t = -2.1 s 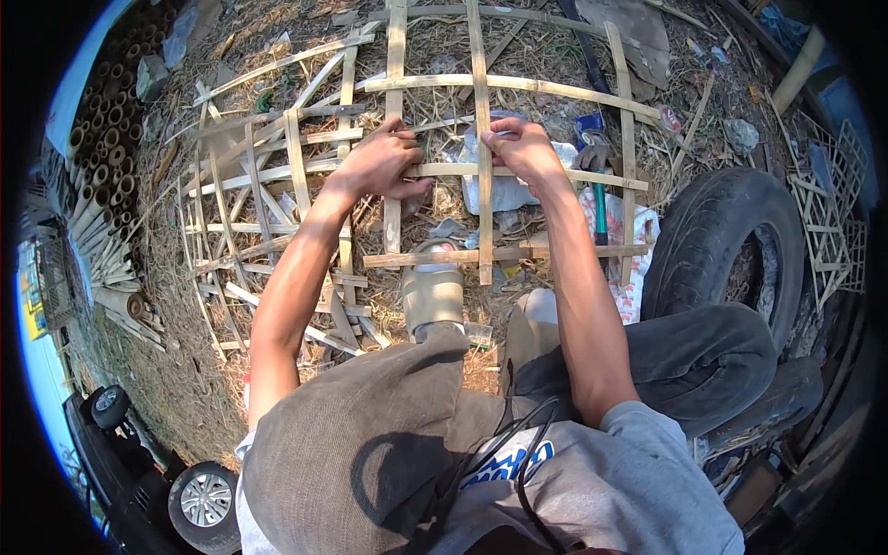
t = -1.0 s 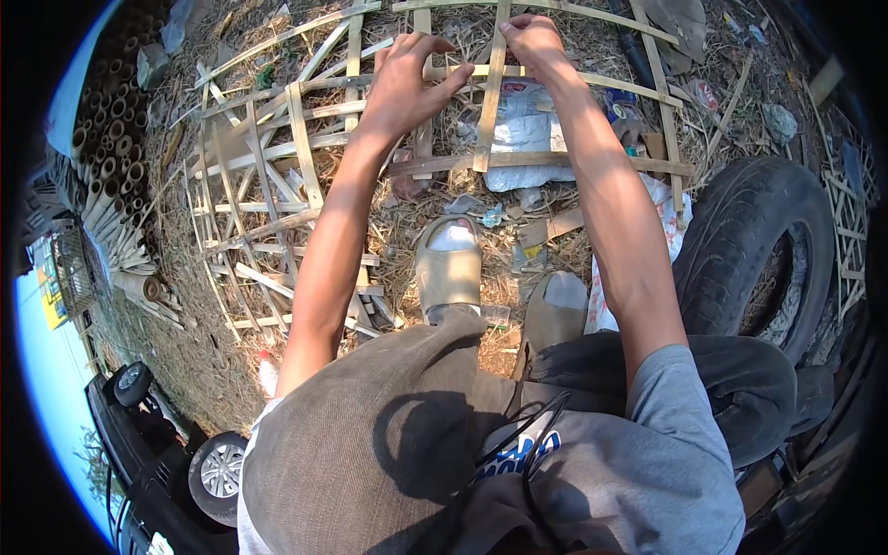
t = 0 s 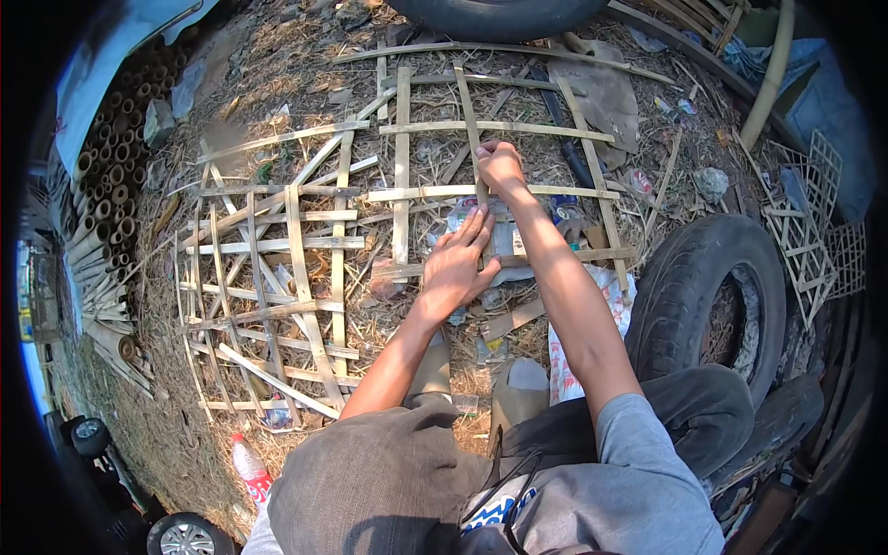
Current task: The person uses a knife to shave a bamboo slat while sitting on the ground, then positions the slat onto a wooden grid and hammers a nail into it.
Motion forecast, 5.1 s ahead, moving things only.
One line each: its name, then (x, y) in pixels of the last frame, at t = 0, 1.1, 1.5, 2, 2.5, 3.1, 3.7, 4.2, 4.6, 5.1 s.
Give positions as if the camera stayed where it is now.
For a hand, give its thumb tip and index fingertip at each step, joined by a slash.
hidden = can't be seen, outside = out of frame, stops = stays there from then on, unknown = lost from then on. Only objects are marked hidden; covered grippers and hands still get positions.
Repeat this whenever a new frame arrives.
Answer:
single bamboo slat: (476, 155) (481, 148) (475, 154) (478, 151) (484, 167) (482, 175) (475, 168) (478, 206) (482, 210) (482, 189)
left hand: (494, 263)/(488, 216) (481, 261)/(483, 219) (474, 267)/(476, 218) (489, 260)/(478, 215) (489, 260)/(482, 214) (480, 254)/(477, 212) (471, 250)/(469, 212) (467, 245)/(483, 220) (481, 229)/(481, 221) (484, 201)/(473, 200)
right hand: (478, 149)/(479, 151) (478, 213)/(487, 206) (476, 221)/(484, 206) (552, 315)/(559, 306) (576, 341)/(592, 339) (590, 366)/(593, 363) (595, 356)/(598, 358) (509, 271)/(508, 262) (499, 261)/(497, 254) (496, 266)/(495, 257)

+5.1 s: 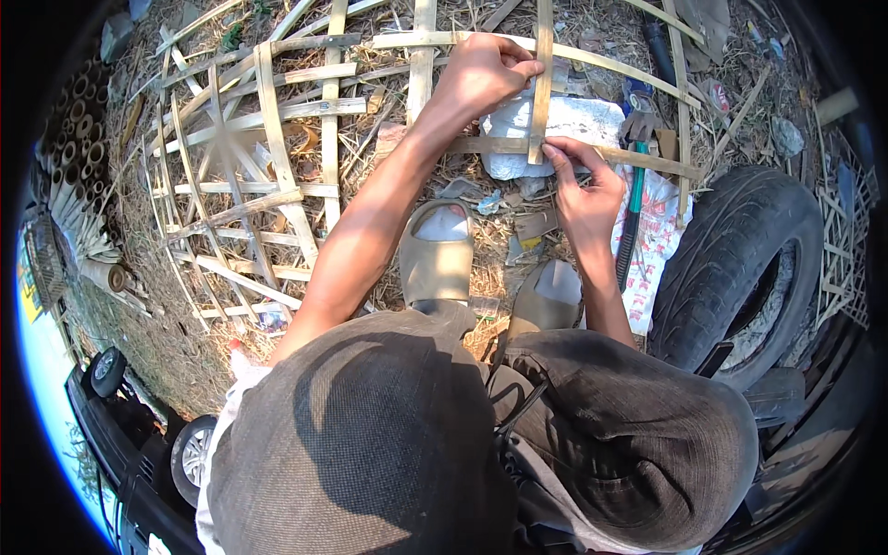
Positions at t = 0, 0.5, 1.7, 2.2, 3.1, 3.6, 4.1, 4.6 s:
single bamboo slat: (544, 49) (541, 41) (533, 5) (542, 3) (543, 7) (543, 14) (552, 42) (555, 88)
left hand: (546, 64)/(527, 60) (540, 69)/(536, 80) (530, 76)/(530, 84) (534, 74)/(535, 82) (532, 78)/(532, 85) (535, 74)/(535, 81) (544, 128)/(553, 109) (540, 144)/(545, 132)

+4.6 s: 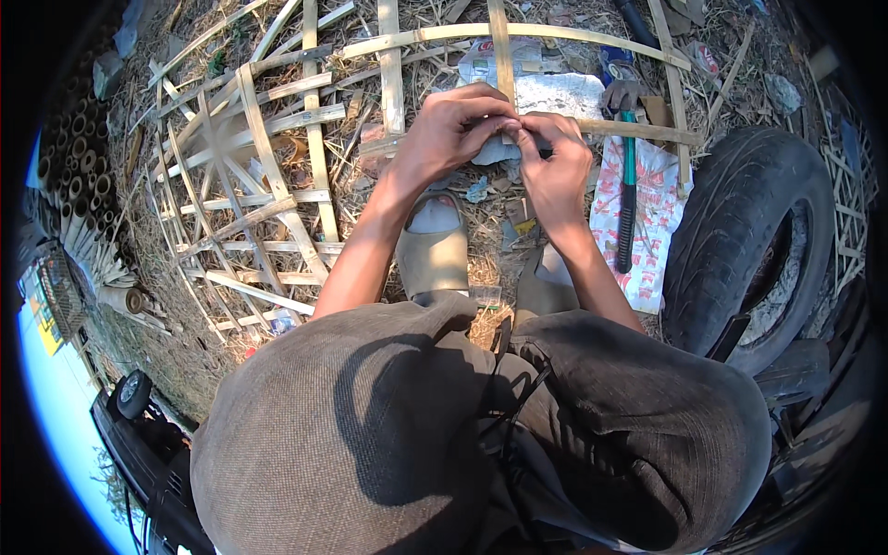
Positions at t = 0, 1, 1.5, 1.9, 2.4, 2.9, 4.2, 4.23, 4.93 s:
claw hammer with green and black handle: (629, 173) (663, 191) (679, 194) (700, 256) (606, 206) (596, 204) (592, 203) (593, 204) (577, 207)
right hand: (516, 129)/(521, 120) (671, 224)/(681, 216) (701, 222)/(699, 192) (720, 294)/(726, 264) (589, 227)/(584, 249) (577, 230)/(579, 242) (577, 225)/(582, 238) (576, 226)/(581, 239) (571, 223)/(568, 240)

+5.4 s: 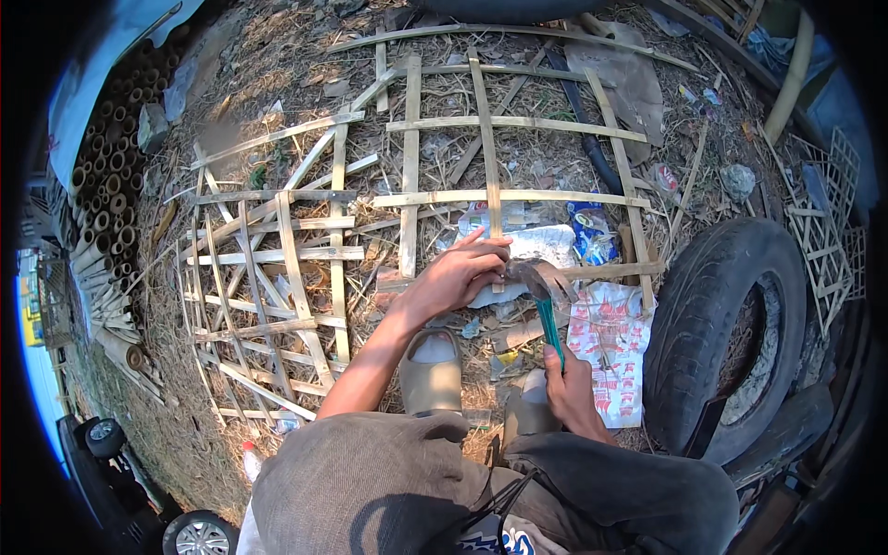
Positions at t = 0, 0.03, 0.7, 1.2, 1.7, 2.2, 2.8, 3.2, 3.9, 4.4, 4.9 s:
claw hammer with green and black handle: (551, 333) (550, 332) (614, 269) (550, 338) (537, 343) (526, 339) (544, 341) (534, 343) (537, 334) (559, 346) (551, 335)
left hand: (495, 279)/(499, 271) (495, 279)/(500, 271) (495, 278)/(499, 270) (504, 280)/(505, 272) (497, 278)/(499, 265) (499, 280)/(502, 268) (501, 283)/(510, 263) (505, 284)/(518, 227) (505, 288)/(517, 224) stops
right hand: (546, 350)/(544, 359) (545, 350)/(544, 359) (610, 286)/(634, 322) (545, 349)/(528, 389) (531, 358)/(519, 398) (526, 357)/(517, 395) (537, 358)/(522, 397) (529, 359)/(520, 398) (530, 350)/(523, 392) (538, 357)/(524, 395) (545, 351)/(525, 392)

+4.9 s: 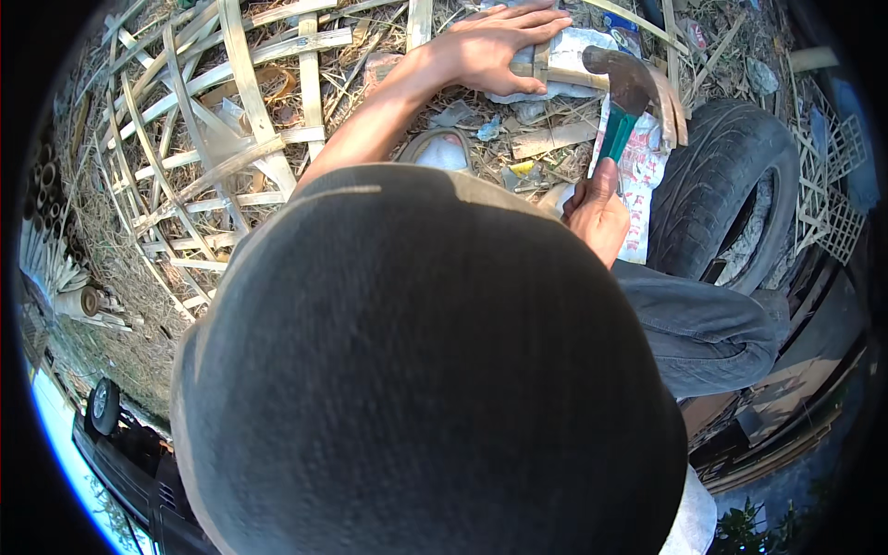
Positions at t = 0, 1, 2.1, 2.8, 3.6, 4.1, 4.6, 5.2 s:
claw hammer with green and black handle: (612, 146) (591, 162) (656, 139) (673, 115) (656, 101) (662, 81) (664, 72) (636, 150)
left hand: (541, 81)/(566, 9) (545, 90)/(571, 12) (540, 95)/(573, 17) (548, 45)/(573, 37) (555, 46)/(577, 41) (555, 46)/(575, 47) (558, 44)/(575, 46) (544, 57)/(576, 50)
right hand: (608, 163)/(572, 209) (589, 176)/(564, 220) (622, 117)/(675, 158) (610, 103)/(671, 133) (599, 95)/(657, 119) (603, 64)/(666, 96) (607, 65)/(673, 89) (612, 133)/(632, 182)

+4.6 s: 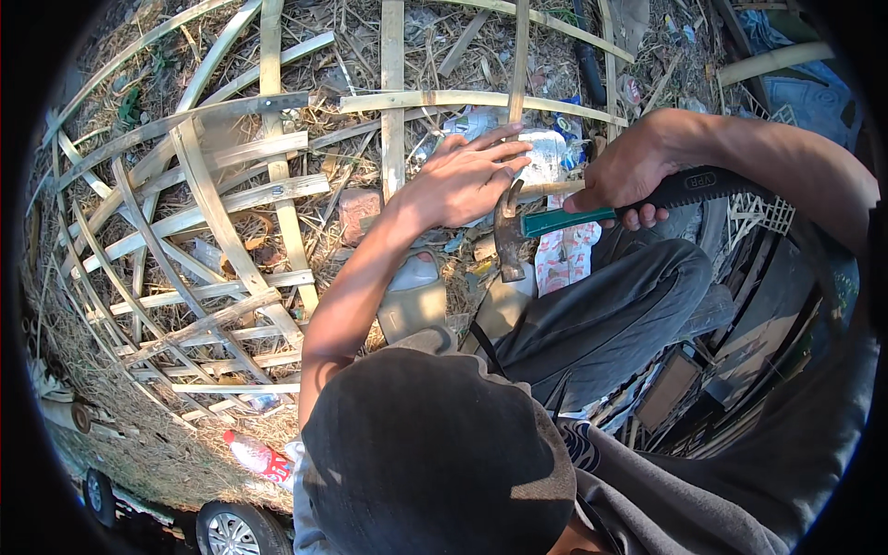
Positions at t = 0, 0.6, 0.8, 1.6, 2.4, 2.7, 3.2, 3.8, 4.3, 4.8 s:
claw hammer with green and black handle: (610, 208) (584, 277) (605, 252) (609, 284) (588, 256) (587, 235) (583, 240) (579, 242) (580, 245) (638, 268)
left hand: (515, 171)/(526, 159) (501, 180)/(527, 160) (491, 181)/(526, 159) (502, 197)/(529, 155) (491, 214)/(523, 142) (489, 198)/(528, 141) (482, 196)/(529, 143) (487, 199)/(530, 142) (491, 204)/(522, 137) (498, 208)/(527, 133)
right hand: (562, 207)/(616, 221) (566, 271)/(580, 299) (596, 263)/(597, 276) (597, 286)/(614, 297) (590, 271)/(608, 246) (586, 253)/(601, 232) (577, 254)/(593, 233) (575, 254)/(591, 235) (576, 257)/(592, 241) (620, 283)/(610, 286)

